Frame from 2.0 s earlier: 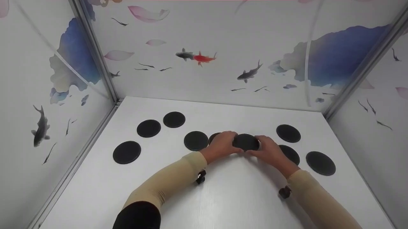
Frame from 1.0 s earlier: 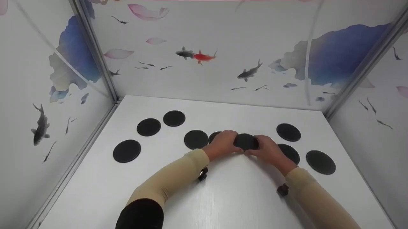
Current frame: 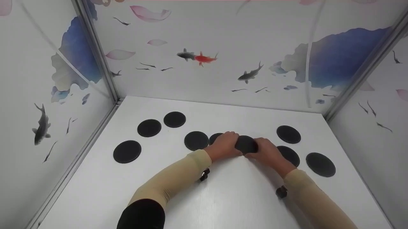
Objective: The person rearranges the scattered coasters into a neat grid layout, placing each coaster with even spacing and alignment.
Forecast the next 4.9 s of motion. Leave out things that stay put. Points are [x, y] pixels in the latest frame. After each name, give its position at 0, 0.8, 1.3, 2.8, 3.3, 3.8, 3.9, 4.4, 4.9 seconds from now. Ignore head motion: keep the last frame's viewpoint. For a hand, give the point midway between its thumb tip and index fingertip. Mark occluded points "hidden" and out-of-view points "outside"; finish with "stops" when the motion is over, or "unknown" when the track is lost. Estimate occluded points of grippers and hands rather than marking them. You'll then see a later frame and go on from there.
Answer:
left hand: [242, 147] [242, 147] [240, 144] [139, 140] [130, 151] [131, 153] [131, 153] [132, 153] [136, 153]
right hand: [250, 150] [250, 150] [252, 145] [180, 143] [158, 149] [150, 152] [150, 152] [147, 152] [147, 154]

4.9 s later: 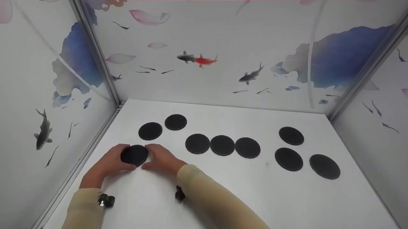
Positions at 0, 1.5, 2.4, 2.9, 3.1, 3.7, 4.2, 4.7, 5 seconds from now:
black round coaster: [135, 156] [140, 154] [162, 155] [175, 157] [180, 157] [192, 160] [196, 160] [197, 163] [197, 165]
left hand: [137, 156] [143, 155] [164, 155] [178, 156] [183, 157] [194, 159] [198, 160] [198, 163] [198, 165]
right hand: [148, 157] [151, 156] [172, 156] [185, 158] [191, 159] [202, 160] [206, 161] [206, 164] [205, 166]

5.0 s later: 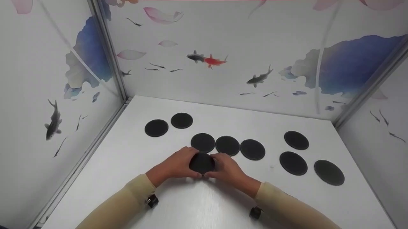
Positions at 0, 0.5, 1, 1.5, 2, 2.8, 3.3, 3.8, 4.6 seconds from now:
right hand: [211, 165] [209, 167] [209, 168] [209, 169] [209, 168] [210, 168] [210, 168] [212, 165] [237, 162]

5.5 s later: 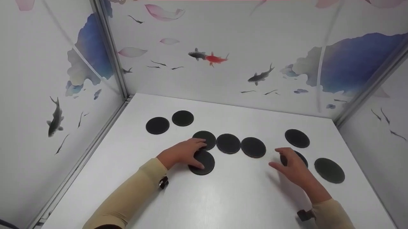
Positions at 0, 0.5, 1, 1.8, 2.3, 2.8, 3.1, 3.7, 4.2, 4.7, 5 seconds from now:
black round coaster: [294, 162] [294, 162] [294, 160] [294, 161] [293, 161] [293, 160] [293, 160] [292, 159] [292, 159] [288, 159] [279, 158]
right hand: [274, 156] [294, 159] [296, 161] [297, 161] [297, 161] [296, 161] [296, 161] [295, 159] [294, 159] [291, 158] [281, 159]

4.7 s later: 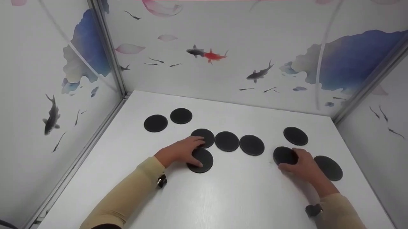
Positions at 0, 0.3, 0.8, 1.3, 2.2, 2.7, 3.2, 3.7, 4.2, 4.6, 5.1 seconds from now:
black round coaster: [286, 156] [278, 156] [256, 159] [240, 161] [229, 163] stops
right hand: [289, 156] [280, 157] [258, 159] [243, 161] [232, 163] [229, 163] stops

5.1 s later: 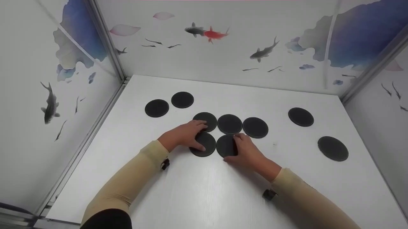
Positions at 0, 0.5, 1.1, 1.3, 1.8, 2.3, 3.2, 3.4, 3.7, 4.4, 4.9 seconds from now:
right hand: [232, 147] [236, 145] [267, 132] [279, 126] [302, 116] stops

